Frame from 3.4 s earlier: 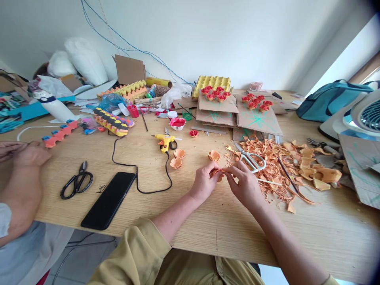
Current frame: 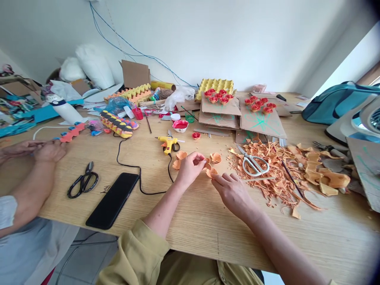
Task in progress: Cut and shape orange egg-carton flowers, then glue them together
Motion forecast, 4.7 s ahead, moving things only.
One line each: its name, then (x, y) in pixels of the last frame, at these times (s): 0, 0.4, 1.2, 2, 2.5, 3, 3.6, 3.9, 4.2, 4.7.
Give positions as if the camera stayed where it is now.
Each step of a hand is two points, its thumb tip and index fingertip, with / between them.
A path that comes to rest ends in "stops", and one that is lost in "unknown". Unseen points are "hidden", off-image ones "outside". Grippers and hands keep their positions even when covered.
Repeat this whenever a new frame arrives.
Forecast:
orange egg-carton flower cup: (211, 172) (210, 174) (210, 174) (210, 174) (210, 174) (199, 162) (198, 153) stops
orange egg-carton flower cup: (177, 165) (177, 165) (177, 165) (177, 165) (177, 165) (177, 165) (177, 165) (180, 163) (196, 169) (202, 168)
thin white stick: hidden (254, 180) (255, 181) hidden hidden (225, 159) (234, 154) (249, 161) (262, 171) (248, 177)
left hand: (206, 161)/(206, 162) (210, 167)/(211, 168) (208, 168)/(213, 169) (182, 147)/(186, 144) (176, 146)/(179, 143) (172, 146)/(175, 143) (187, 168)/(178, 155) (183, 171)/(177, 158) (196, 176)/(195, 161) (205, 176)/(202, 167)
right hand: (220, 186)/(214, 187) (228, 184)/(220, 184) (230, 179)/(221, 176) unknown

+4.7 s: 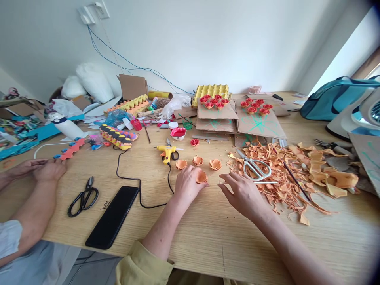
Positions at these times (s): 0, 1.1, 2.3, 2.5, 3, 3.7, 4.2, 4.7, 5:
orange egg-carton flower cup: (201, 177) (226, 193) (221, 192) (224, 190) (228, 181) (222, 178) (222, 177) (214, 182) (213, 182)
thin white stick: (249, 183) (263, 184) (250, 192) (256, 191) (258, 187) (252, 186) (253, 186) (244, 189) (243, 188)
left hand: (206, 184)/(202, 174) (231, 202)/(234, 187) (203, 184)/(203, 169) (204, 186)/(206, 173) (203, 186)/(205, 173) (199, 184)/(200, 170) (197, 173)/(199, 169) (201, 179)/(203, 177) (199, 176)/(202, 179)
right hand: (221, 183)/(220, 180) (237, 178)/(232, 179) (225, 190)/(225, 195) (228, 188)/(225, 191) (231, 183)/(228, 184) (230, 182)/(227, 182) (229, 183)/(227, 184) (220, 186)/(218, 189) (220, 186)/(218, 188)

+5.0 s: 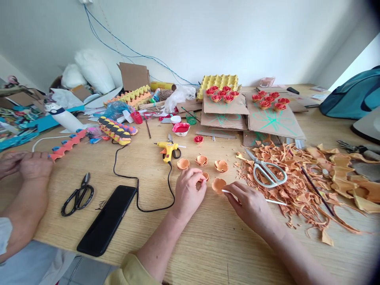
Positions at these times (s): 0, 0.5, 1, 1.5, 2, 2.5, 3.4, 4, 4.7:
orange egg-carton flower cup: (218, 186) (204, 177) (198, 176) stops
orange egg-carton flower cup: (204, 177) (187, 163) (188, 165) (240, 197) (237, 196) (227, 186) (234, 192) (229, 192) (230, 191)
thin white stick: (254, 197) (236, 185) (246, 186) (267, 197) (271, 199) (268, 196) (272, 197) (265, 196) (265, 196)
left hand: (203, 179)/(206, 182) (184, 166)/(188, 168) (187, 168)/(190, 171) (239, 208)/(244, 206) (238, 204)/(240, 189) (234, 196)/(230, 181) (233, 183)/(237, 182) (229, 186)/(232, 182) (230, 185)/(232, 183)
right hand: (227, 192)/(224, 193) (212, 184)/(211, 187) (223, 183)/(218, 178) (240, 189)/(237, 188) (239, 189)/(242, 195) (245, 185)/(238, 182) (244, 188)/(236, 191) (239, 189)/(229, 184) (237, 188)/(228, 188)

